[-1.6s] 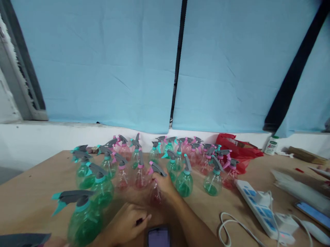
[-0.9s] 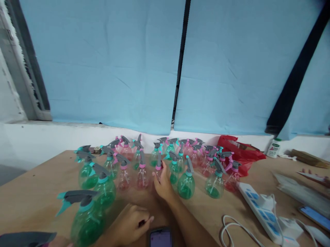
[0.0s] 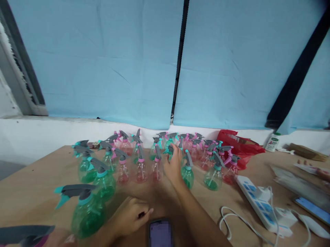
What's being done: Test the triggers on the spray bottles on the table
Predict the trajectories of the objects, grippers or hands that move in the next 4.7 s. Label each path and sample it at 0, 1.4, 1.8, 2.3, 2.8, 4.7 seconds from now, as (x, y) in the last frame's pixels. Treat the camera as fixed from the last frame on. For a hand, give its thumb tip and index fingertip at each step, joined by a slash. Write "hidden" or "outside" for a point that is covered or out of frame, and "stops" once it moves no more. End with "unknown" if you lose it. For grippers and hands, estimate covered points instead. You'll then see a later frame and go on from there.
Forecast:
green spray bottle: (171, 156) (173, 165) (173, 166) (164, 176) (163, 178) hidden
right hand: (168, 157)/(170, 145) (175, 151)/(173, 143) (175, 149)/(173, 140) (167, 158)/(164, 148) (165, 160)/(161, 149) unknown

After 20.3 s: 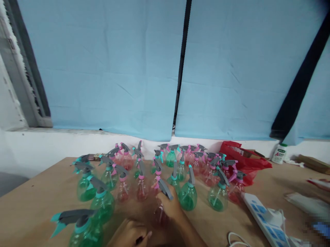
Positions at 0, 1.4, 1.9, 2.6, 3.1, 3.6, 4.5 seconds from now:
pink spray bottle: (162, 207) outside outside stops
green spray bottle: (85, 232) (85, 232) (85, 232) (156, 198) (169, 206) stops
right hand: (160, 195)/(154, 191) outside outside/(63, 211) (162, 173)/(163, 176) (167, 191)/(165, 189) (165, 195)/(161, 193) (165, 193)/(161, 194)

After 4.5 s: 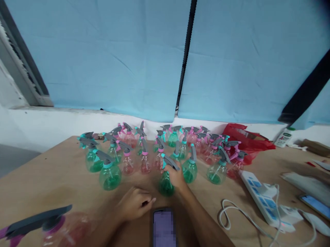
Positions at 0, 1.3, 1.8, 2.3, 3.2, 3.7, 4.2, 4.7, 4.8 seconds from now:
green spray bottle: (167, 179) (98, 194) (95, 200) (97, 198) stops
green spray bottle: (110, 173) (110, 173) (110, 173) (108, 174) (170, 185) (173, 186) stops
right hand: (165, 167)/(162, 168) (88, 179)/(90, 175) (87, 191)/(89, 183) (106, 162)/(109, 156) (172, 167)/(172, 168) (168, 171)/(163, 165) (172, 176)/(167, 175) (173, 175)/(168, 173) (172, 176)/(166, 172)

